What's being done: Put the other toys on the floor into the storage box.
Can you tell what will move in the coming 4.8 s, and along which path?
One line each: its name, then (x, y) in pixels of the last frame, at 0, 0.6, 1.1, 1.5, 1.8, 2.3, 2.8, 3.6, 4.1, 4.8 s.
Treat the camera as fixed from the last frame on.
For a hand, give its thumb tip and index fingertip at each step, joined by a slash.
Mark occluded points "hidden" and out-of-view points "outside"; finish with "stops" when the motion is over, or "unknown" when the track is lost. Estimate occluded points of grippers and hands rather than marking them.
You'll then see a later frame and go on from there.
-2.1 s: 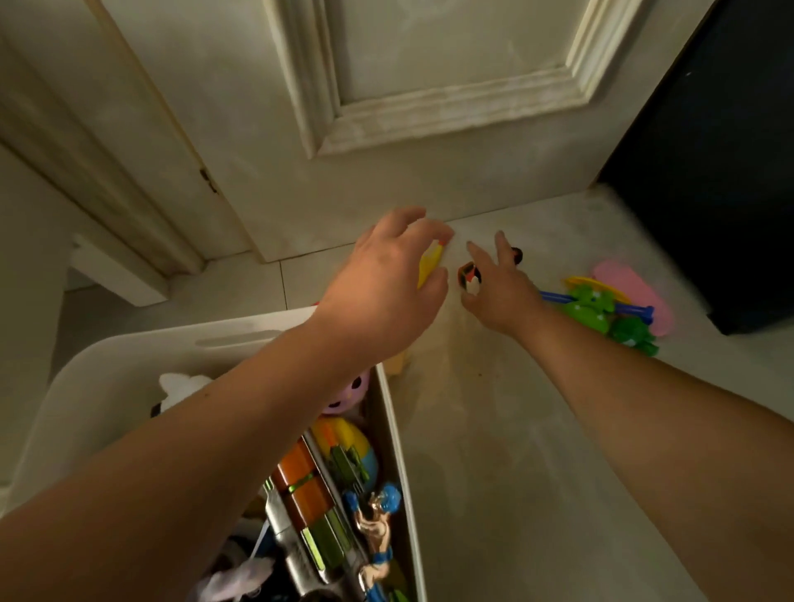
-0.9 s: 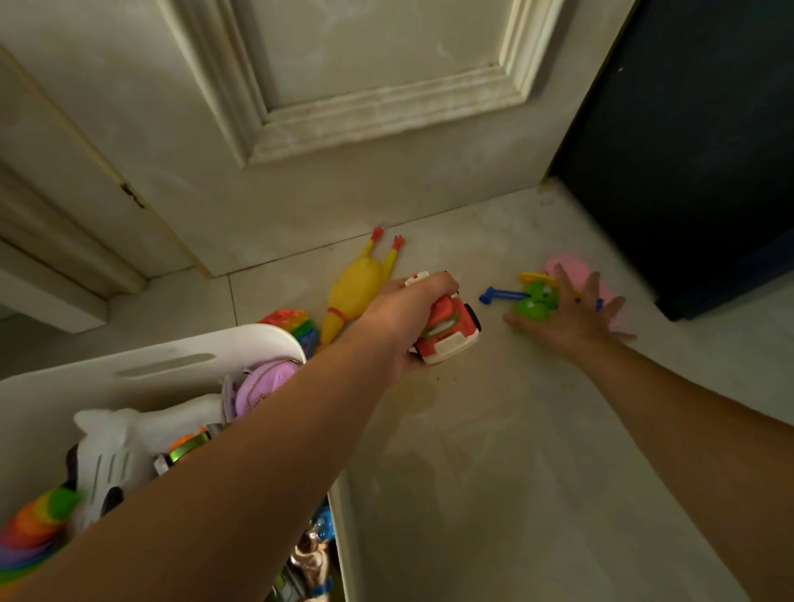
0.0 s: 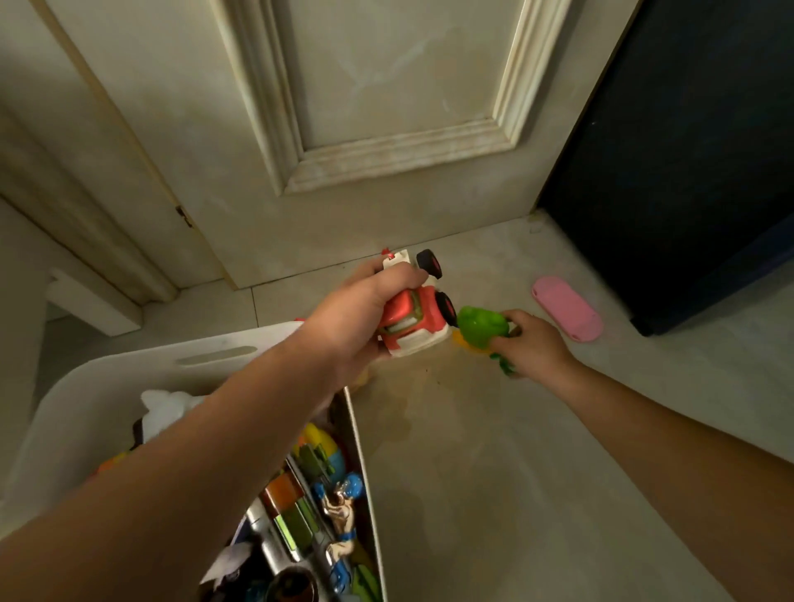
red and white toy truck: (413, 309) (153, 468) (99, 538) hidden hidden hidden outside stops
green frog balance toy: (480, 328) (211, 432) (133, 509) (135, 467) (114, 434) (121, 466) (124, 472) (141, 440) stops
dark green toy dinosaur: (505, 361) (368, 453) (264, 526) (239, 478) (223, 441) (208, 531) stops
pink oval case: (567, 308) (567, 308) (567, 308) (567, 308) (567, 308) (567, 308) (567, 308) (567, 308) (563, 311) (447, 302)
left hand: (423, 278)/(420, 272) (170, 449)/(180, 410) (120, 530)/(83, 444) (70, 530)/(92, 437) (171, 504)/(154, 413) (139, 531)/(144, 428) (123, 520)/(150, 422) (467, 333)/(471, 277) (482, 344)/(483, 298) (444, 327)/(448, 252)
right hand: (490, 342)/(489, 323) (320, 417)/(311, 407) (154, 464)/(213, 445) (134, 428)/(198, 391) (138, 402)/(168, 372) (180, 531)/(151, 487) (225, 485)/(186, 484) (532, 351)/(554, 315) (547, 335)/(569, 319) (457, 329)/(432, 275)

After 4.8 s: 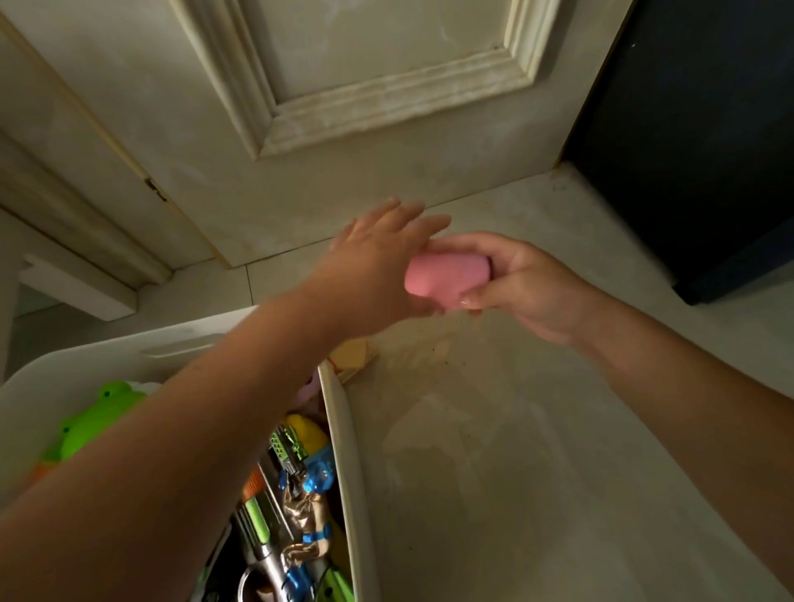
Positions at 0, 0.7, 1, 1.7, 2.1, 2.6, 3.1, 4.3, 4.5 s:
pink oval case: (447, 277) (301, 223) (275, 207) (204, 345) (68, 591) outside outside outside outside
wooden slat clapper: (350, 357) (345, 355) (355, 356) (333, 344) outside outside outside hidden hidden
left hand: (443, 306)/(447, 217) (315, 224)/(286, 212) (302, 208)/(264, 203) (210, 312)/(209, 271) (107, 539)/(157, 461) outside outside outside outside
right hand: (458, 307)/(425, 245) (351, 356)/(353, 341) (381, 335)/(377, 341) (401, 299)/(351, 320) outside/(172, 505) outside outside outside outside

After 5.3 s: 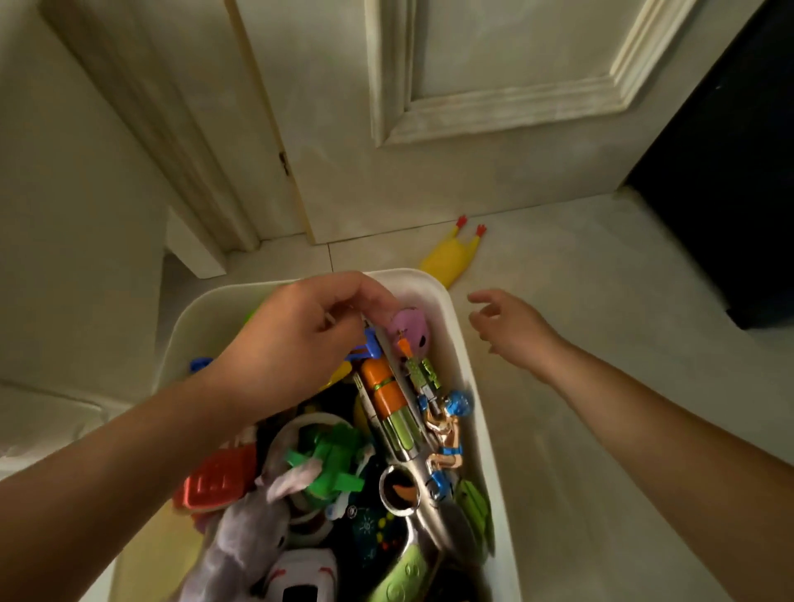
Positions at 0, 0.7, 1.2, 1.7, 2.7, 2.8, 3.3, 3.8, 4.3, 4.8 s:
yellow rubber chicken: (449, 259) (449, 259) (540, 334) (512, 340) outside outside outside outside stops
rainbow octagon pop-it: hidden (378, 246) (378, 246) (406, 257) outside outside outside outside stops
white storage box: (323, 453) (323, 453) (323, 453) (323, 453) (323, 453) (323, 453) (323, 453) (323, 453) (361, 477) (459, 466)
left hand: (355, 318)/(396, 315) (347, 296)/(376, 292) (340, 276)/(377, 271) (347, 261)/(374, 243) (266, 443)/(269, 419) (268, 526)/(270, 495) (291, 593)/(308, 500) (168, 511)/(154, 437) (185, 485)/(203, 383) (314, 412)/(288, 377)
right hand: (468, 312)/(465, 293) (427, 347)/(422, 324) (435, 313)/(430, 292) (428, 309)/(432, 298) (369, 266)/(396, 272) (339, 280)/(368, 293) (330, 439)/(348, 347) (432, 349)/(435, 290) (491, 362)/(479, 273) (630, 391)/(638, 324)

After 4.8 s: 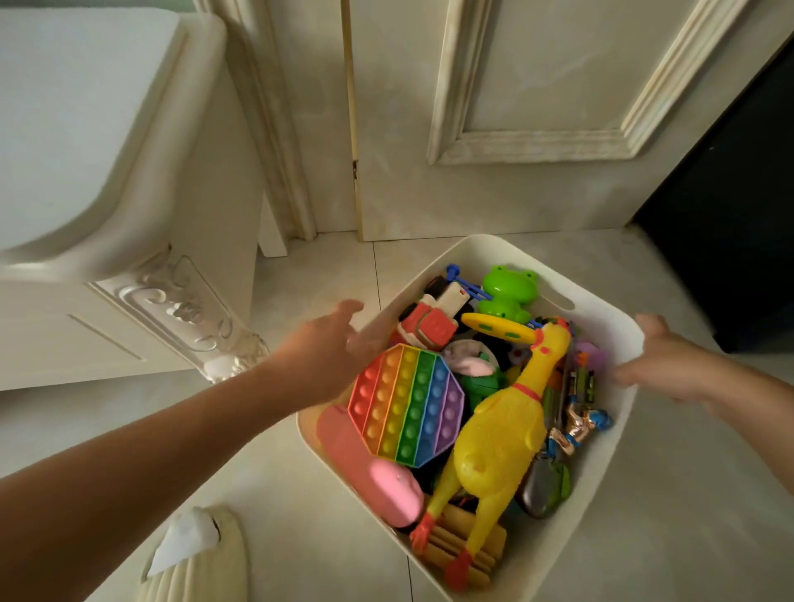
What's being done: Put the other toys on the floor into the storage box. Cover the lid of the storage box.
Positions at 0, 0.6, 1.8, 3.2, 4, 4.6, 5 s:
white storage box: (471, 416) (485, 414) (500, 417) stops
white box lid: (60, 122) (60, 122) (60, 122) (60, 122) outside (427, 210) (504, 294)
left hand: (381, 333)/(355, 317) (382, 449)/(387, 468) (500, 384)/(488, 313) (247, 297)/(256, 301) outside (228, 283)/(244, 212) (355, 312)/(372, 268)
right hand: (613, 361)/(624, 316) (591, 307)/(591, 310) (494, 358)/(503, 301) (479, 275)/(458, 270) (394, 257)/(372, 248) (676, 248)/(708, 256) (692, 355)/(716, 385)

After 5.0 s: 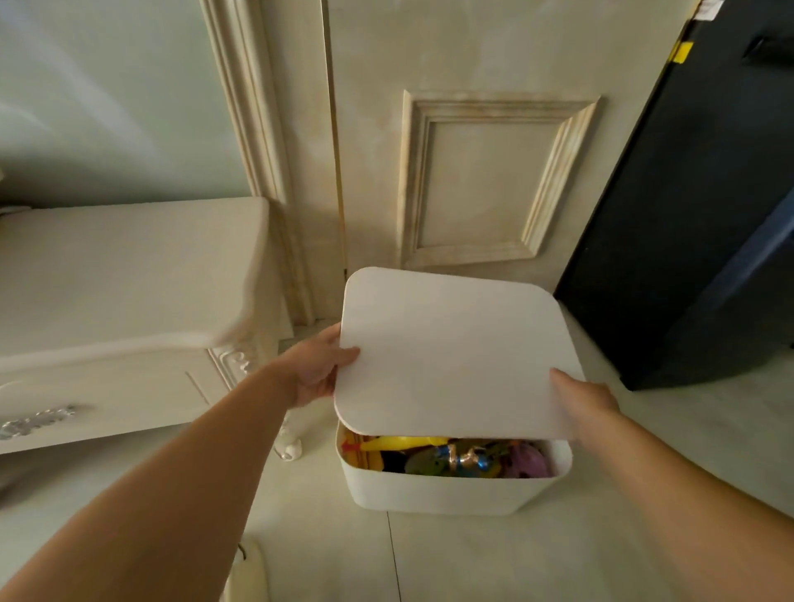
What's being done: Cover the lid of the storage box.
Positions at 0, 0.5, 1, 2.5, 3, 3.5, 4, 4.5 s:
white storage box: (453, 441) (453, 441) (453, 441) (453, 441) (450, 429) (446, 387) (427, 344) (422, 327)
white box lid: (453, 354) (450, 420) (448, 407) (448, 402) (449, 397) (443, 360) (426, 319) (422, 303)
left hand: (356, 359)/(364, 336) (356, 413)/(350, 399) (366, 409)/(348, 391) (366, 392)/(340, 388) (409, 460)/(396, 415) (415, 413)/(398, 370) (407, 363)/(391, 331) (404, 343)/(389, 315)
right hand: (546, 375)/(573, 396) (547, 432)/(580, 441) (550, 448)/(555, 431) (540, 419)/(555, 397) (498, 474)/(507, 456) (490, 408)/(490, 375) (473, 354)/(471, 329) (464, 338)/(464, 314)

